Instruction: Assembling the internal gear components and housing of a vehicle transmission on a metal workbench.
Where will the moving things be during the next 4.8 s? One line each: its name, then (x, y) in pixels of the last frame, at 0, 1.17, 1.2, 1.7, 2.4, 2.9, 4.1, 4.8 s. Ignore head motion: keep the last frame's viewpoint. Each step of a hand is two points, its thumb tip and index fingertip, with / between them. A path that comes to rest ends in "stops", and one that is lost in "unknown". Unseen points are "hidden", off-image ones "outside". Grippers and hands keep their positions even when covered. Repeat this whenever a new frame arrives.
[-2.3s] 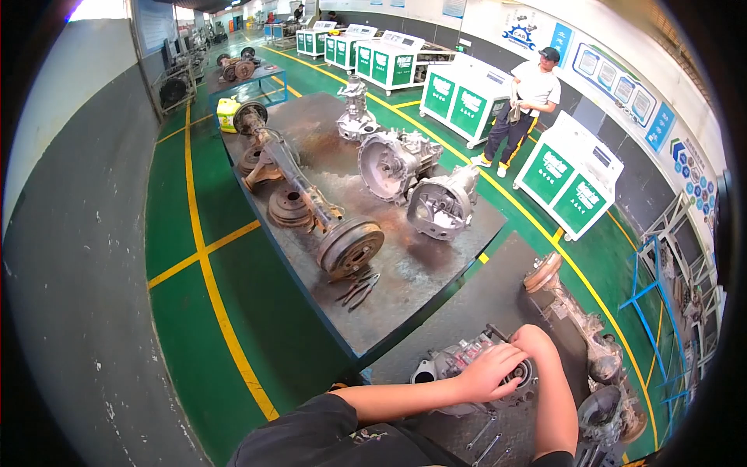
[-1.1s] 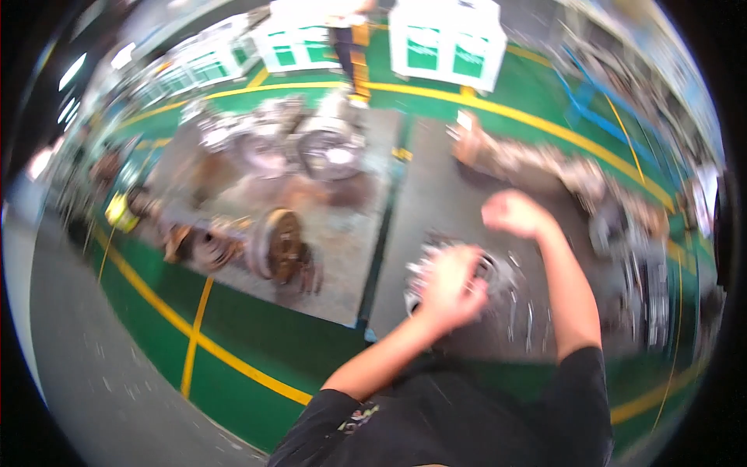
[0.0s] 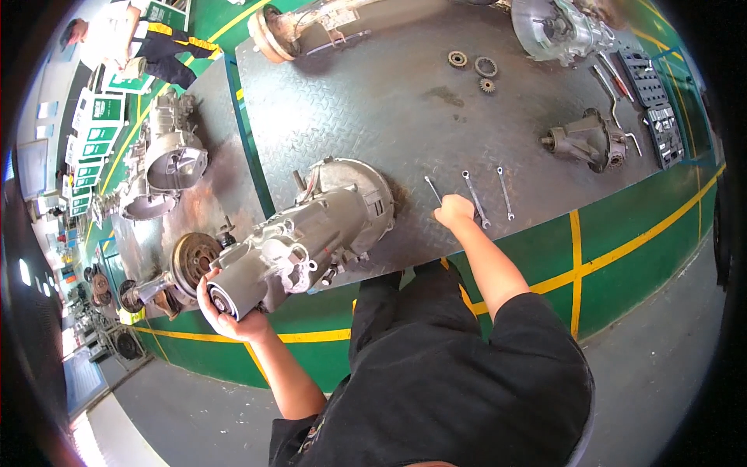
larger silver combination wrench: (475, 198) (475, 198) (475, 198) (475, 196) (445, 143) (212, 199) (304, 122) (465, 186)
left hand: (215, 316)/(201, 275) (216, 317)/(196, 279) (215, 318)/(194, 281) (213, 315)/(195, 277) (203, 307)/(200, 277) (245, 215)/(256, 227) (234, 224)/(234, 211) (211, 302)/(224, 268)
right hand: (442, 212)/(447, 210) (429, 210)/(433, 206) (431, 210)/(434, 207) (474, 200)/(479, 197) (454, 145)/(455, 151) (271, 206)/(279, 192) (353, 104)/(376, 112) (456, 192)/(461, 190)

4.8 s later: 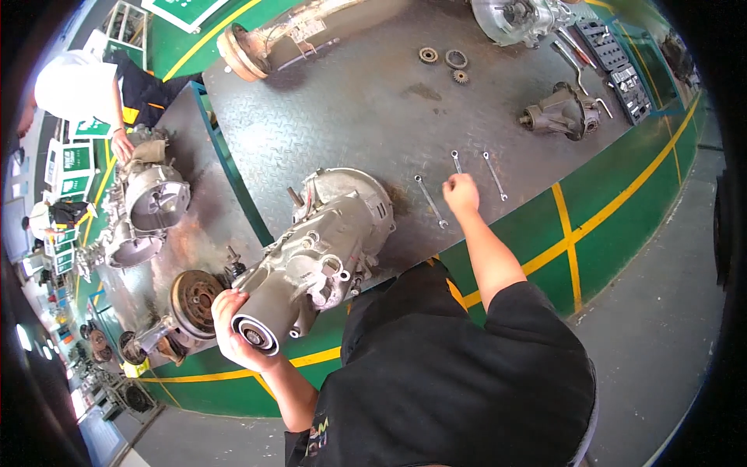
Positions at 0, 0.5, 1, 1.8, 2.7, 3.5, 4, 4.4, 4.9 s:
silver combination wrench: (431, 201) (423, 201) (379, 209) (224, 242) (190, 252) (226, 240) (196, 253) (209, 237) (211, 236)
left hand: (237, 336)/(241, 297) (245, 329)/(250, 295) (262, 330)/(258, 295) (274, 336)/(266, 298) (272, 332)/(260, 297) (273, 331)/(262, 295) (266, 327)/(259, 293) stops
right hand: (447, 184)/(452, 181) (431, 208)/(434, 203) (444, 200)/(447, 198) (285, 224)/(292, 204) (258, 225)/(231, 220) (288, 219)/(283, 194) (258, 228)/(231, 215) (268, 217)/(257, 191) (263, 218)/(253, 193)

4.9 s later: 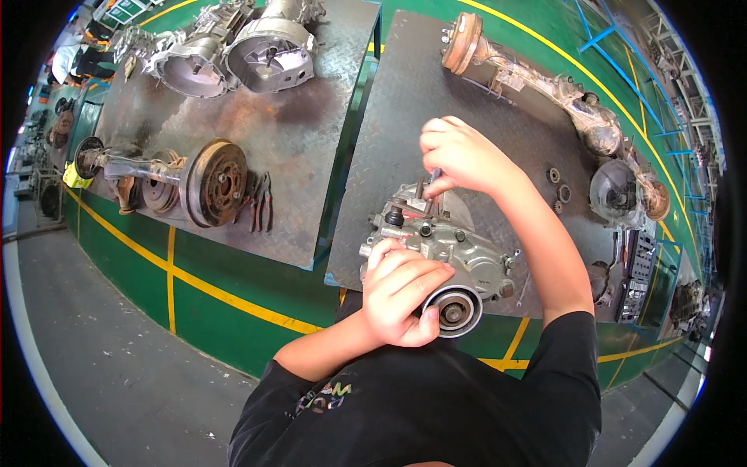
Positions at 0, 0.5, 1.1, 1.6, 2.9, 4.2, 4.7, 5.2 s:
silver combination wrench: (434, 180) (444, 195) (428, 193) (444, 184) (457, 210) (441, 202) (435, 183) (448, 206)
right hand: (432, 194)/(443, 168) (435, 175)/(457, 177) (416, 177)/(427, 170) (440, 154)/(456, 155) (458, 187)/(479, 193) (440, 184)/(460, 187) (419, 160)/(438, 155) (446, 188)/(463, 192)

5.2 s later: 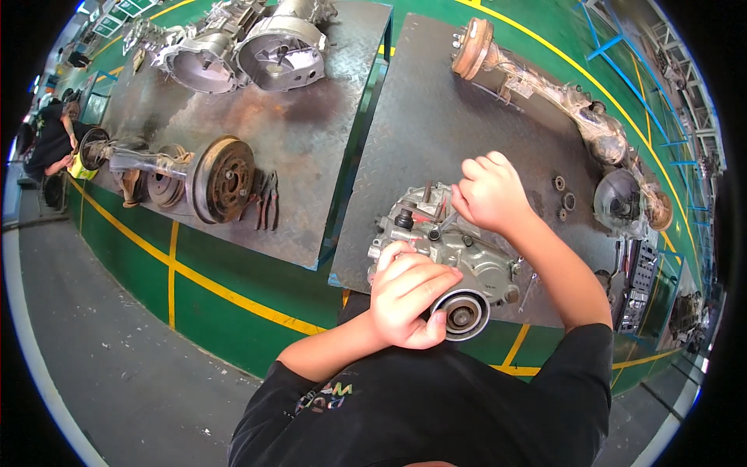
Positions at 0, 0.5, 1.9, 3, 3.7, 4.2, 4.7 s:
silver combination wrench: (459, 209) (440, 193) (456, 186) (469, 213) (482, 176) (493, 266) (496, 270)
left hand: (449, 309)/(456, 273) (452, 307)/(457, 270) (448, 304)/(452, 268) (448, 308)/(452, 272) (443, 311)/(443, 272) (411, 233)/(419, 227) (400, 196)/(403, 200)
right hand: (457, 192)/(473, 197) (429, 166)/(436, 156) (454, 170)/(474, 170) (461, 194)/(483, 201) (440, 147)/(464, 149) (483, 275)/(485, 274) (477, 279)/(481, 279)

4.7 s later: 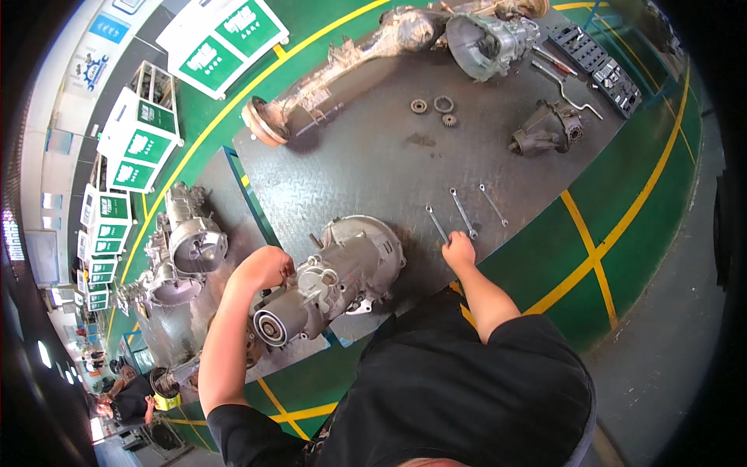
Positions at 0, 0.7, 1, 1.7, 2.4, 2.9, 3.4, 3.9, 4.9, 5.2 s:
left hand: (279, 275)/(289, 273) (278, 267)/(288, 262) (284, 267)/(291, 260) (255, 265)/(257, 258) (295, 321)/(272, 314) (295, 315)/(277, 306) (298, 316)/(280, 307) (297, 313)/(278, 304) (282, 328)/(272, 325) (283, 327)/(270, 326)
right hand: (448, 243)/(452, 239) (480, 276)/(481, 275) (471, 264)/(471, 262) (432, 225)/(431, 223) (305, 267)/(311, 254) (310, 263)/(317, 248) (317, 258)/(318, 248) (314, 261)/(317, 247) (445, 229)/(453, 226) (445, 239)/(452, 236)

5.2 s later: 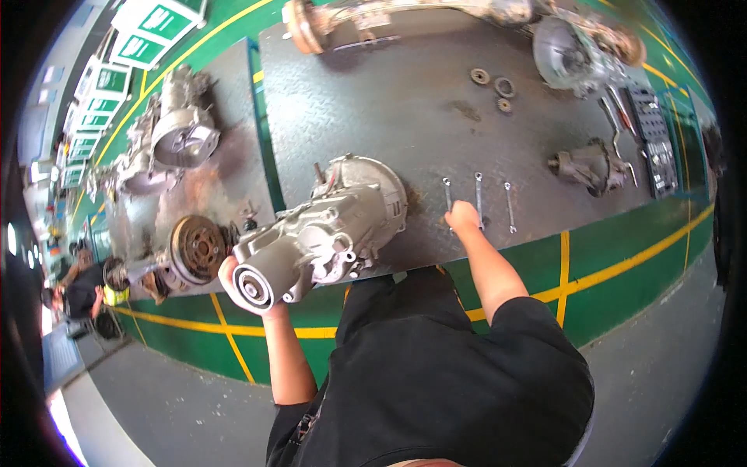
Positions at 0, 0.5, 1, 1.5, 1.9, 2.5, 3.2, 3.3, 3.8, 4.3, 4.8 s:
silver combination wrench: (449, 203) (435, 185) (352, 177) (225, 174) (257, 188) (279, 190) (301, 192) (292, 188) (253, 187) (307, 177) (287, 168)
left hand: (258, 265)/(244, 261) (232, 275)/(230, 249) (268, 198)/(273, 210) (254, 193)/(266, 199) (279, 188)/(294, 191) (267, 207)/(288, 205) (304, 185)/(323, 198) (299, 179)/(319, 195) (276, 165)/(314, 175) (285, 168)/(314, 174) (289, 173)/(316, 172)
right hand: (449, 215)/(455, 215) (450, 196)/(448, 194) (304, 179)/(324, 172) (258, 184)/(261, 173) (288, 159)/(294, 160) (267, 201)/(262, 188) (319, 166)/(328, 162) (304, 164)/(311, 159) (254, 161)/(255, 153) (329, 172)/(330, 153) (316, 162)/(306, 146)

